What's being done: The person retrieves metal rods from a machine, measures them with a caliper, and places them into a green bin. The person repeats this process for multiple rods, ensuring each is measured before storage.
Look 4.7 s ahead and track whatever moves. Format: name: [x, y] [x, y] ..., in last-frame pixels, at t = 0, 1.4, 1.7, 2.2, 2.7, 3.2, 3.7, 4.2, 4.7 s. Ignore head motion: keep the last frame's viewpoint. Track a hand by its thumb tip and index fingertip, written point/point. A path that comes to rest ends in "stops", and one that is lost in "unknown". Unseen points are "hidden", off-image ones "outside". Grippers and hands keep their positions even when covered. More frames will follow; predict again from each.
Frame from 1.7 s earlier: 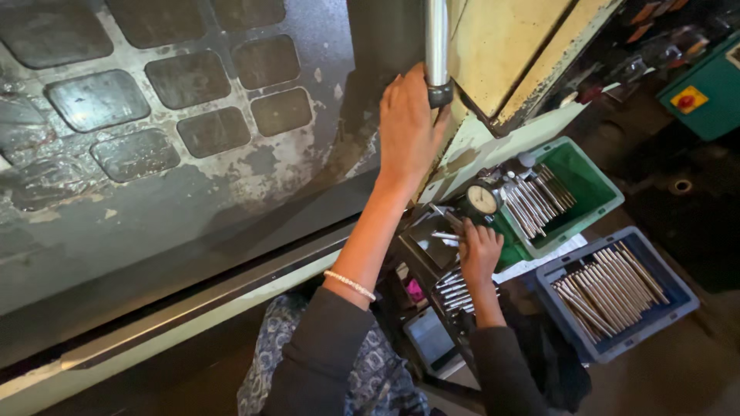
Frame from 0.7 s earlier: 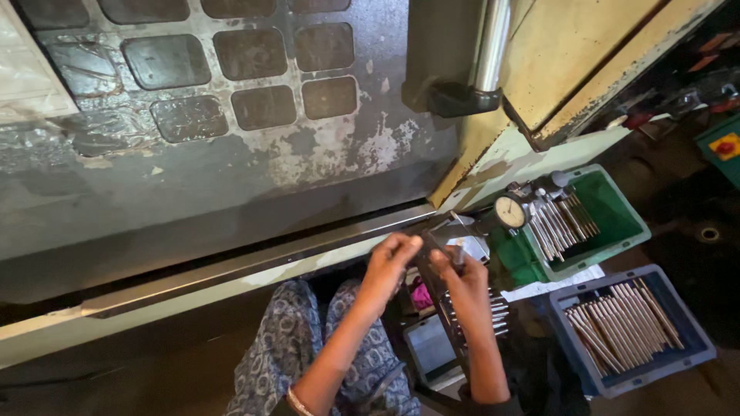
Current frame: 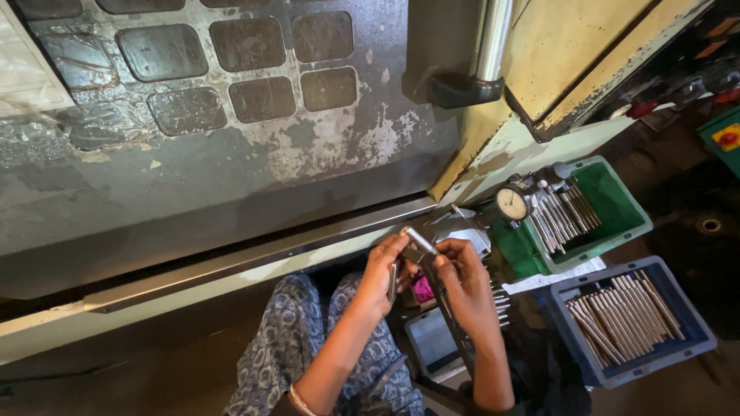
machined steel rod: [422, 243] [434, 255] [433, 257] [432, 251] [439, 261] [413, 287] [412, 269] [493, 241] [451, 243]
flat metal snap gauge: [419, 251] [432, 248] [432, 248] [435, 251] [439, 262] [398, 227] [392, 232] [451, 260] [423, 250]
slim dark metal gauge: [392, 281] [394, 284] [394, 284] [396, 285] [404, 293] [393, 268] [391, 260] [390, 251] [395, 283]
left hand: [403, 235]/[410, 247] [418, 240]/[427, 247] [422, 236]/[433, 249] [424, 241]/[435, 248] [430, 244]/[438, 252] [390, 228]/[398, 238] [390, 237]/[396, 229] [373, 218]/[390, 241] [411, 236]/[418, 256]
right hand: [441, 259]/[438, 249] [450, 278]/[443, 267] [446, 278]/[448, 266] [449, 269]/[440, 284] [432, 285]/[432, 276] [398, 291]/[406, 280] [415, 280]/[425, 260] [476, 253]/[468, 247] [460, 257]/[459, 248]

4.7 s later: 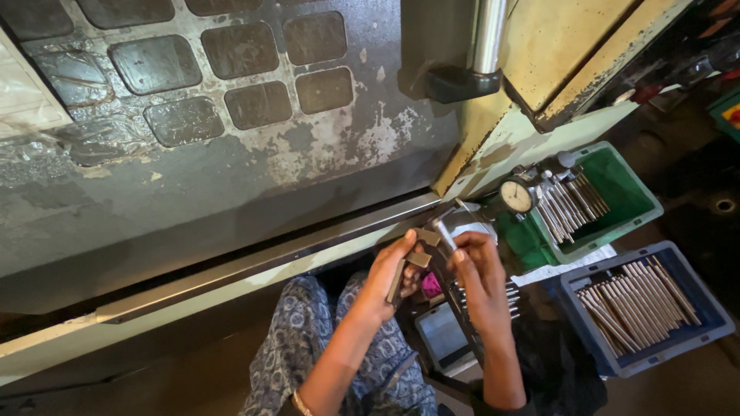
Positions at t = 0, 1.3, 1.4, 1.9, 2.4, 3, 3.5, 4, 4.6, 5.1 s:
machined steel rod: [447, 238] [462, 257] [449, 248] [410, 263] [403, 268] [502, 221] [483, 214] [519, 205] [546, 204] hidden
flat metal snap gauge: [421, 247] [421, 256] [424, 258] [405, 248] hidden hidden hidden hidden hidden hidden
left hand: [409, 234]/[417, 254] [411, 240]/[416, 260] [412, 242]/[417, 263] [392, 222]/[415, 230] [395, 230]/[398, 237] [394, 237]/[405, 234] [408, 244]/[412, 242] [408, 246]/[413, 245] [440, 275]/[447, 274] [440, 278]/[448, 281]
right hand: [457, 252]/[456, 243] [439, 253]/[442, 260] [434, 254]/[433, 251] [409, 265]/[418, 259] [399, 279]/[410, 253] [497, 219]/[507, 228] [481, 217]/[491, 217] [516, 218]/[526, 209] [540, 208]/[553, 199] [487, 255]/[502, 259]

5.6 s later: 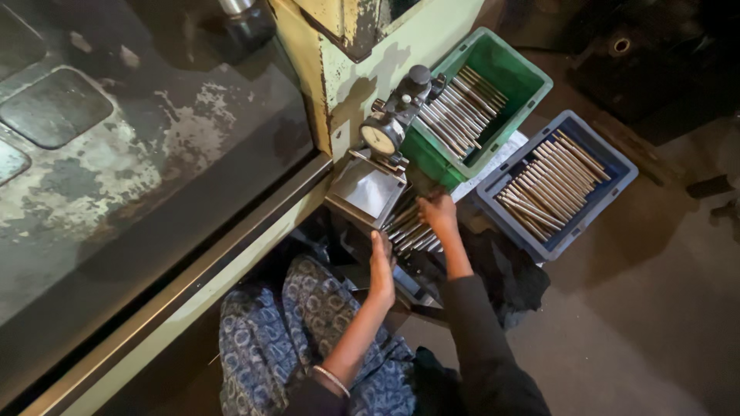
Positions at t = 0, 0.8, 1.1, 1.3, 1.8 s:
small bunch of steel rods: [410, 224] [424, 248] [383, 259] [350, 281] [173, 213]
left hand: [372, 235]/[381, 230] [422, 260]/[415, 226] [385, 273]/[378, 238] [342, 297]/[338, 274] outside
right hand: [417, 198]/[427, 195] [419, 211]/[403, 215] [411, 220]/[397, 219] [420, 265]/[383, 265] [151, 220]/[134, 179]

